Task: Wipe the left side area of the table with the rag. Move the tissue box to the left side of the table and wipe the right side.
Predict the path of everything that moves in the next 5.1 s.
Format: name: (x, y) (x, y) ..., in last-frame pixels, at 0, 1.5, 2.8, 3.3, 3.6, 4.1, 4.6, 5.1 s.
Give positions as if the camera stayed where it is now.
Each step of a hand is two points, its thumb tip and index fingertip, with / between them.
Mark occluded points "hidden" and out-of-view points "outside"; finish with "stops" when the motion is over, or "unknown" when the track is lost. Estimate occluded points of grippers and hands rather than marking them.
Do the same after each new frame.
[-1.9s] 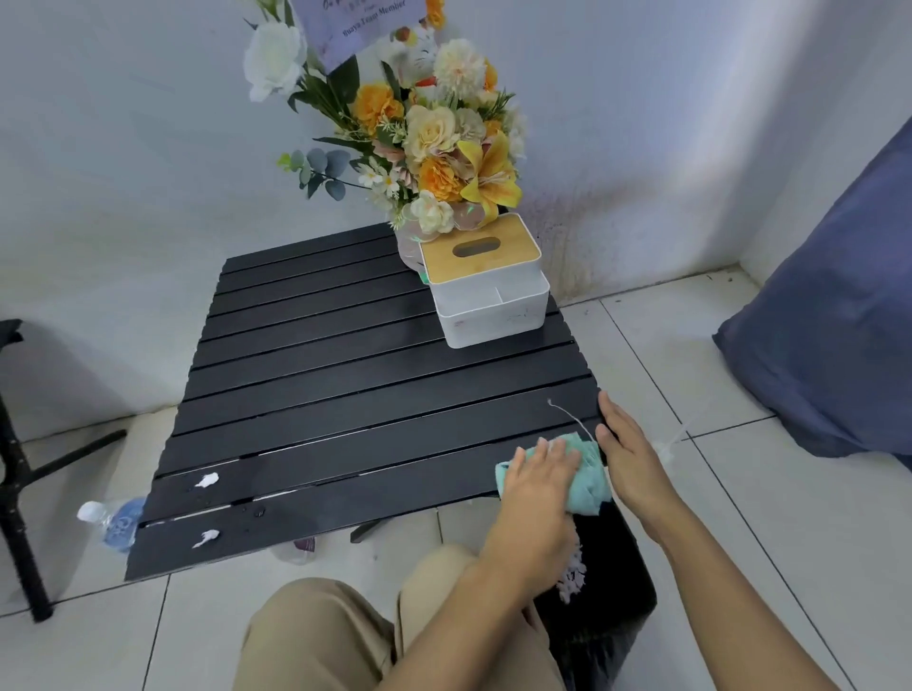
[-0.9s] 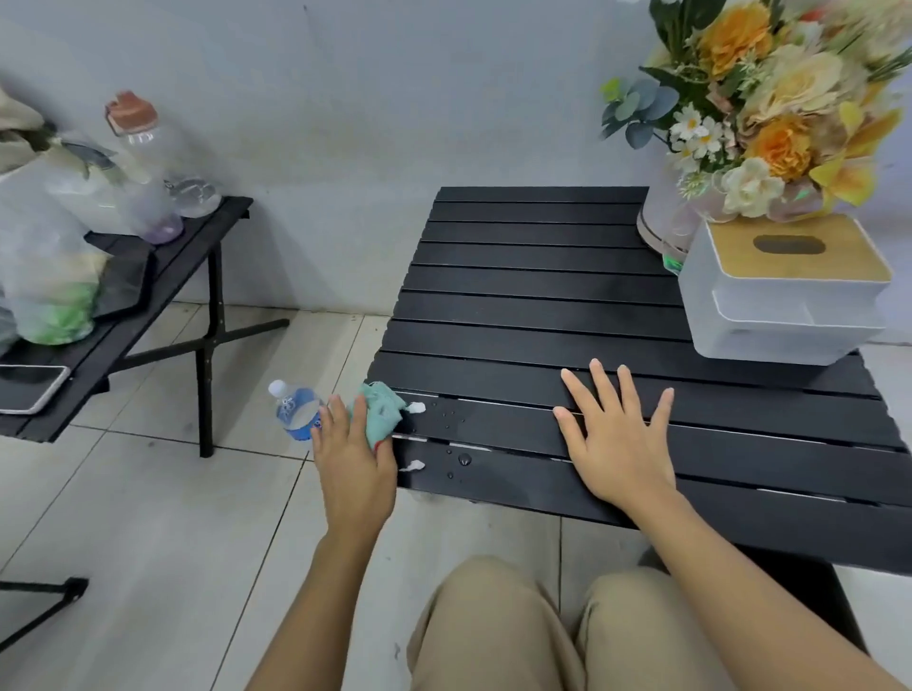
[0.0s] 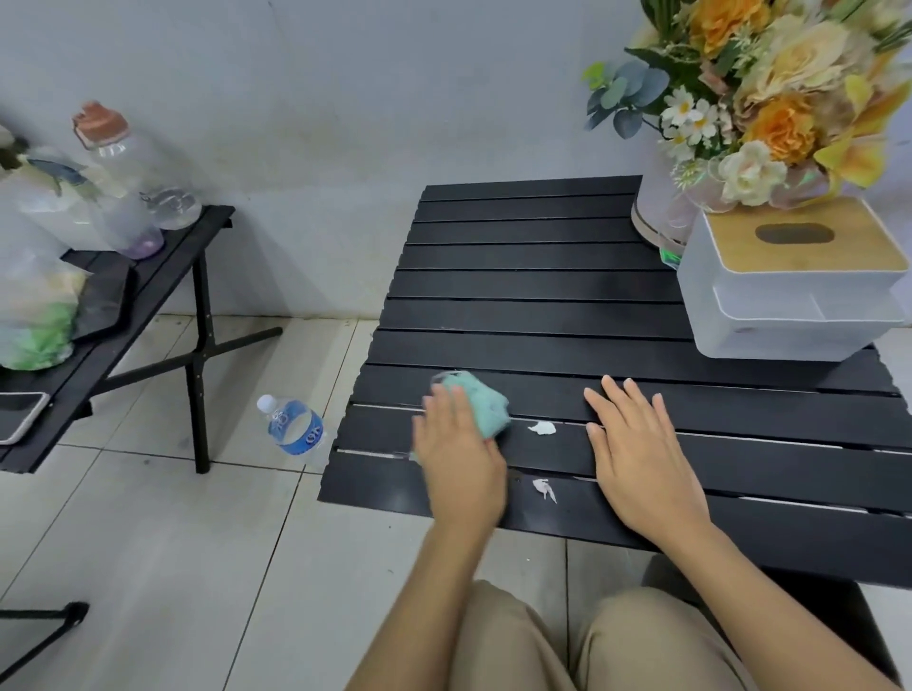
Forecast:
mint green rag: (476, 403) (577, 376) (525, 404) (711, 428) (775, 502) (717, 470) (692, 507) (692, 507)
white tissue box with wooden lid: (792, 279) (792, 279) (792, 279) (792, 279) (792, 279) (792, 279) (797, 279) (759, 291)
rounded white paper scrap: (542, 427) (583, 436) (583, 436) (583, 436) (872, 567) hidden hidden hidden
left hand: (474, 439)/(457, 395) (562, 391)/(599, 356) (599, 441)/(592, 438) (810, 468)/(833, 448) (839, 549)/(886, 506) (811, 525)/(841, 462) (754, 267)/(707, 270) (705, 256)/(715, 275)
right hand: (597, 423)/(591, 391) (659, 411)/(655, 380) outside outside outside outside outside (881, 277)/(837, 287)

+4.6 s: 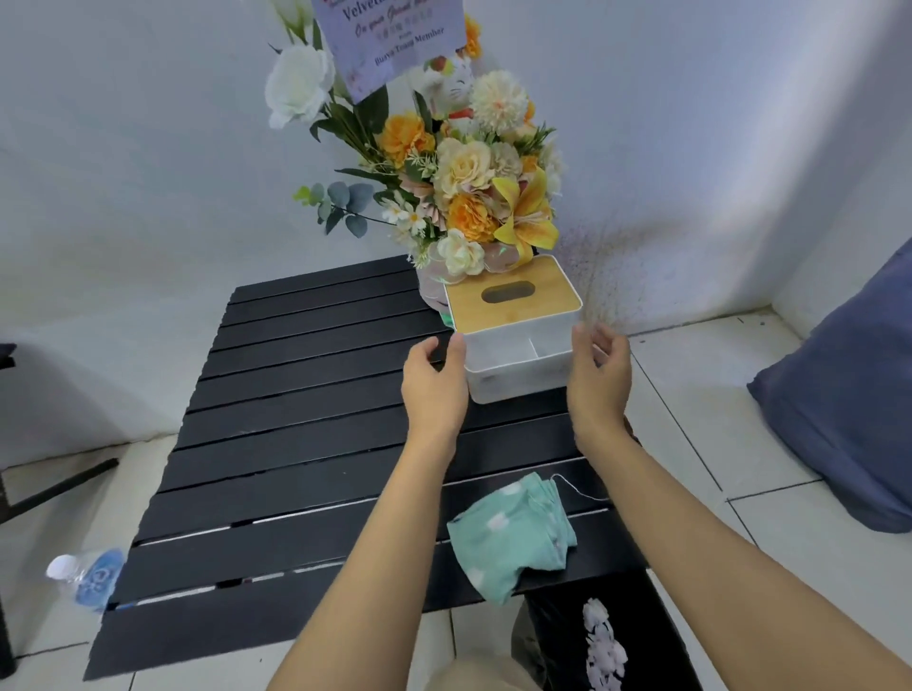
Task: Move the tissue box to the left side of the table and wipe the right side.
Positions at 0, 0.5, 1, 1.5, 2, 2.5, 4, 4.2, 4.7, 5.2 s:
mint green rag: (513, 533) (513, 533) (513, 533) (542, 532) (572, 531) (388, 426) (238, 507) (448, 466) (248, 531) (515, 472)
white tissue box with wooden lid: (516, 328) (497, 341) (311, 331) (312, 311) stops
left hand: (458, 332)/(442, 336) (436, 326)/(458, 336) (246, 324)/(276, 329) (250, 299)/(275, 313) (570, 548)/(558, 462) (384, 423)/(370, 403) (263, 522)/(251, 526) (477, 491)/(458, 473) (239, 577)/(228, 543) (504, 524)/(497, 477)
right hand: (581, 324)/(590, 325) (555, 320)/(542, 330) (362, 304)/(355, 303) (347, 284)/(354, 284) (541, 365)/(528, 358) (608, 409)/(617, 384) (627, 415)/(602, 406) (636, 446)/(629, 410) (643, 494)/(626, 454) (546, 501)/(532, 462)

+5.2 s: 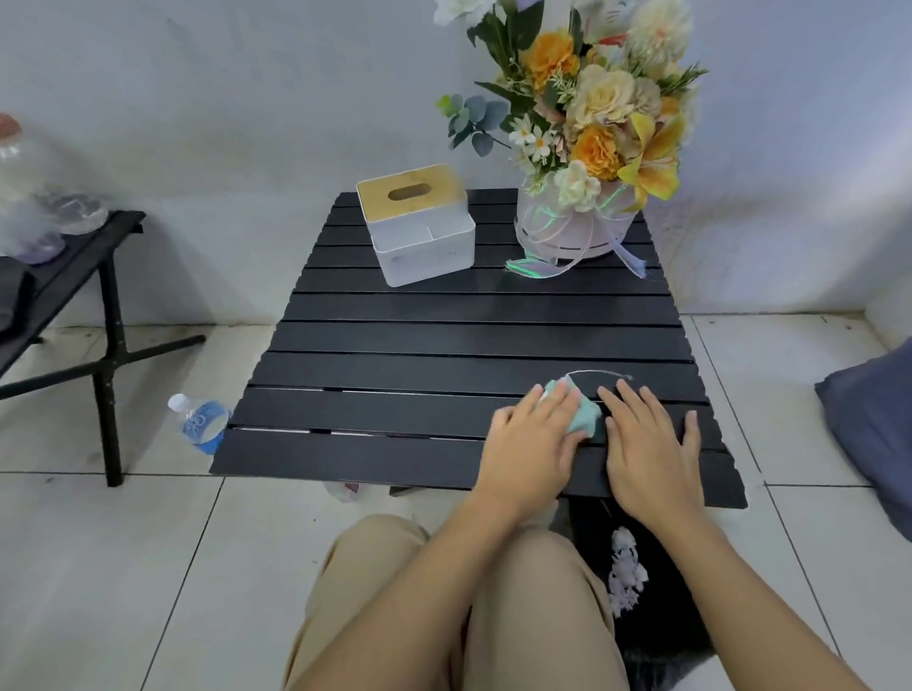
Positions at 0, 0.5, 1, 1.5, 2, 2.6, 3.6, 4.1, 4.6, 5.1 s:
mint green rag: (573, 407) (323, 358) (432, 330) (454, 324) (590, 336) (628, 361) (666, 460) (633, 469) (633, 469) hidden
left hand: (578, 431)/(576, 393) (348, 361)/(326, 347) (431, 344)/(427, 314) (472, 330)/(463, 319) (611, 349)/(614, 324) (655, 371)/(654, 357) (694, 433)/(701, 403) (669, 414)/(652, 391) (417, 196)/(412, 193) (384, 203)/(388, 220)
right hand: (617, 422)/(608, 389) (621, 403)/(611, 366) (626, 397)/(615, 365) (623, 401)/(614, 371) (702, 415)/(704, 389) (714, 412)/(708, 379) (716, 410)/(709, 379) (675, 414)/(654, 395) (515, 239)/(523, 226) (447, 189)/(453, 197)

